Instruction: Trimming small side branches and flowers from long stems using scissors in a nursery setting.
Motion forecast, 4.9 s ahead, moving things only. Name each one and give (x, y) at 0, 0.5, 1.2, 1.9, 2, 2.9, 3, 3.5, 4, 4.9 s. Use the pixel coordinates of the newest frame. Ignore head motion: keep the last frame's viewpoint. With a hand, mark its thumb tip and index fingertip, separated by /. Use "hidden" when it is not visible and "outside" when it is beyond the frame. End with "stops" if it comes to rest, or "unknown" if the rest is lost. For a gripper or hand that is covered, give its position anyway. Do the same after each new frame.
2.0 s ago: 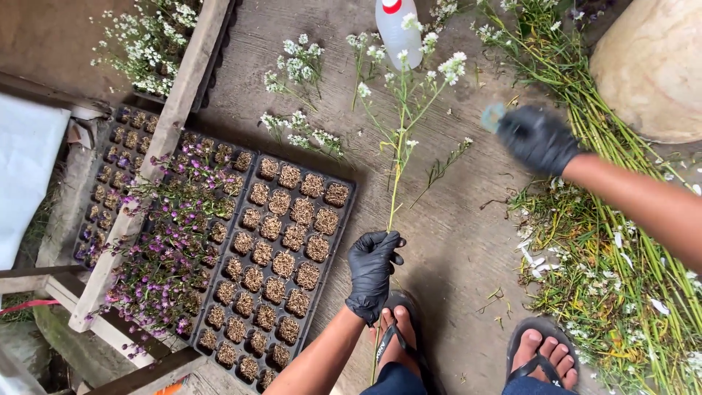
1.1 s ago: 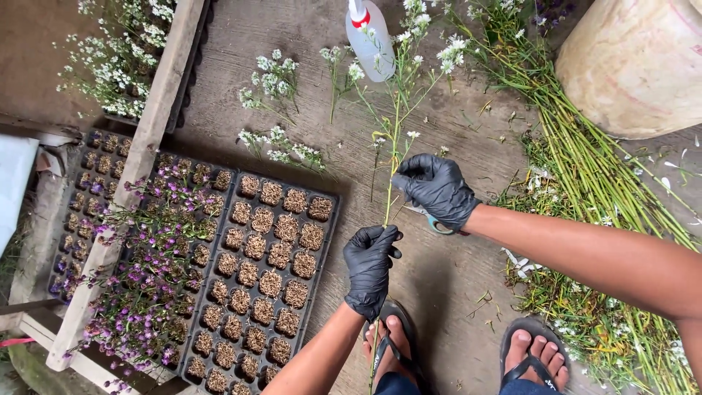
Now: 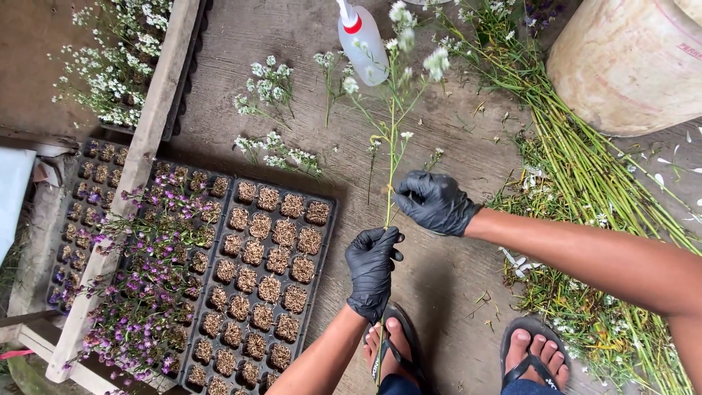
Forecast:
long green stem with white flowers: (392, 167) (390, 162) (400, 162) (408, 162) (402, 161) (405, 165) stops
left hand: (397, 226)/(393, 231) (397, 223)/(391, 228) (405, 223)/(394, 228) (407, 223)/(399, 227) (406, 222)/(398, 226) (404, 221)/(405, 230) stops
right hand: (395, 193)/(397, 192) (497, 212)/(506, 205) (406, 167)/(404, 157) (396, 186)/(396, 185) (399, 201)/(399, 201) (412, 161)/(415, 158) (411, 160)/(416, 160) (415, 171)/(426, 170) (431, 186)/(437, 180) (420, 157)/(417, 139)

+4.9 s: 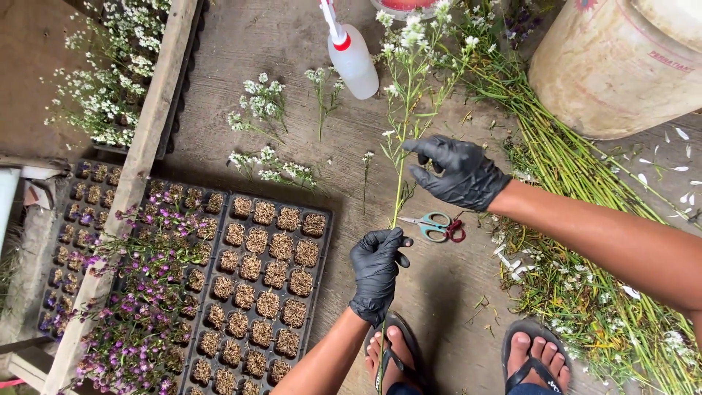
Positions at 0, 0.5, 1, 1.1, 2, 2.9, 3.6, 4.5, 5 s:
right hand: (412, 163)/(408, 146) (403, 168)/(402, 164) (408, 175)/(418, 177) (411, 175)/(420, 182) (407, 167)/(419, 166) (442, 176)/(449, 175) (414, 165)/(423, 166) (413, 168)/(415, 168) (408, 175)/(406, 176)

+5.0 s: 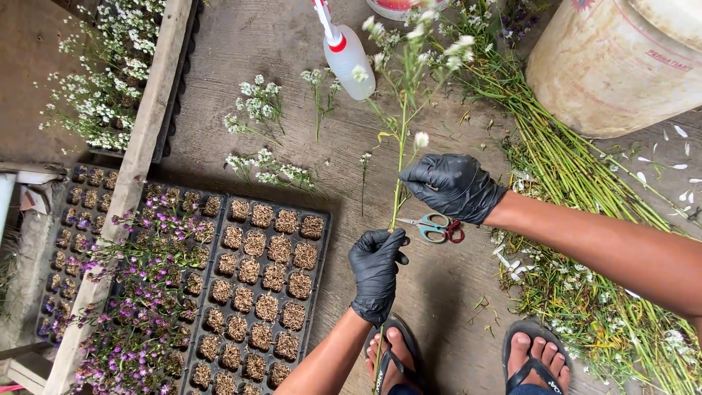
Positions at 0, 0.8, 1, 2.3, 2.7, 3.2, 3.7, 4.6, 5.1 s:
long green stem with white flowers: (399, 171) (355, 163) (349, 166) (354, 184) (359, 184) (362, 186) (370, 195) (361, 190) (371, 192)
small teal-handled scissors: (431, 227) (426, 224) (426, 224) (408, 203) (399, 202) (398, 202) (405, 209) (439, 240) (439, 239)
left hand: (404, 230)/(396, 235) (370, 216)/(365, 222) (366, 218)/(361, 225) (366, 236)/(365, 243) (369, 237)/(369, 245) (372, 237)/(369, 246) (376, 244)/(374, 253) (369, 242)/(372, 253) (376, 243)/(374, 252)
right hand: (407, 177)/(405, 178) (433, 238)/(431, 227) (436, 235)/(433, 221) (399, 217)/(400, 190) (389, 219)/(389, 190) (388, 217)/(388, 188) (405, 217)/(402, 191) (441, 249)/(439, 235) (444, 248)/(439, 233)

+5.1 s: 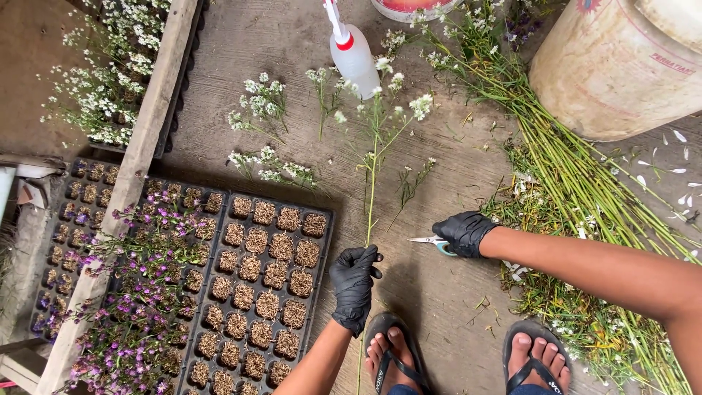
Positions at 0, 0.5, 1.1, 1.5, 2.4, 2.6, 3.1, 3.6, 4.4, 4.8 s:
long green stem with white flowers: (372, 193) (370, 193) (372, 193) (376, 190) (387, 185) (388, 174) (403, 147) (404, 137) (415, 140) (418, 144)
left hand: (376, 244)/(374, 253) (375, 243)/(375, 254) (377, 243)/(379, 255) (379, 241)/(382, 252) (388, 238)/(392, 248) (388, 229)/(391, 238) (400, 202)/(400, 211) (402, 192)/(406, 202) (410, 195)/(413, 206) (412, 197)/(416, 207)
right hand: (443, 250)/(438, 235) (445, 250)/(434, 232) (437, 244)/(435, 231) (419, 212)/(414, 207) (397, 167)/(397, 166) (401, 160)/(400, 161) (410, 132)/(410, 128) (462, 191)/(467, 190) (437, 102)/(440, 100) (427, 125)/(431, 128)

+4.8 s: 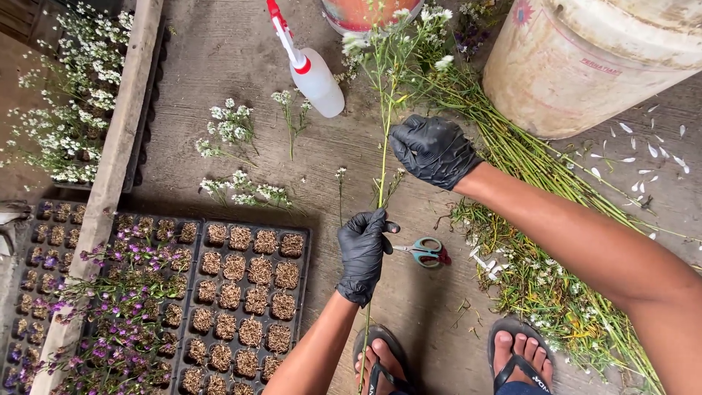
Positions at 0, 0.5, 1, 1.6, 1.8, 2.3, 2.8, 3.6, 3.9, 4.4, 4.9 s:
right hand: (389, 137)/(393, 140) (451, 204)/(458, 195) (421, 110)/(415, 100) (411, 95)/(407, 89) (406, 101)/(408, 93) (406, 115)/(412, 110) (409, 134)/(417, 134) (424, 126)/(426, 106) (406, 126)/(405, 113) (395, 126)/(397, 125) (396, 134)/(407, 135)

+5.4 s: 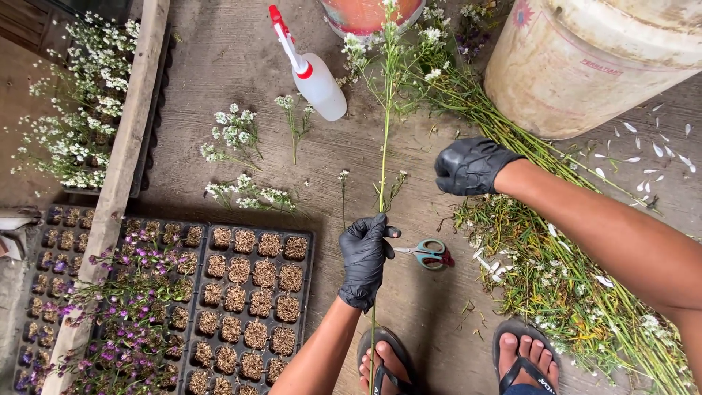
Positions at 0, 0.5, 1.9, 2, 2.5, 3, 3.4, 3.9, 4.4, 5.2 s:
long green stem with white flowers: (384, 160) (389, 162) (395, 165) (395, 166) (392, 163) (397, 149) (396, 162) (378, 186) (381, 187) (370, 183)
left hand: (385, 213)/(389, 225) (388, 215)/(392, 228) (392, 218)/(395, 232) (393, 219)/(395, 233) (390, 215)/(394, 228) (396, 202)/(397, 215) (389, 192)/(386, 195) (391, 180)/(387, 177) (400, 181)/(392, 175) (387, 181)/(377, 178)
right hand: (435, 182)/(440, 176) (410, 129)/(398, 109) (405, 134)/(404, 133) (405, 137)/(409, 136) (400, 146)/(425, 151) (413, 156)/(418, 166) (391, 141)/(394, 152) (376, 200)/(376, 206) (385, 209)/(381, 206) (402, 162)/(398, 149)

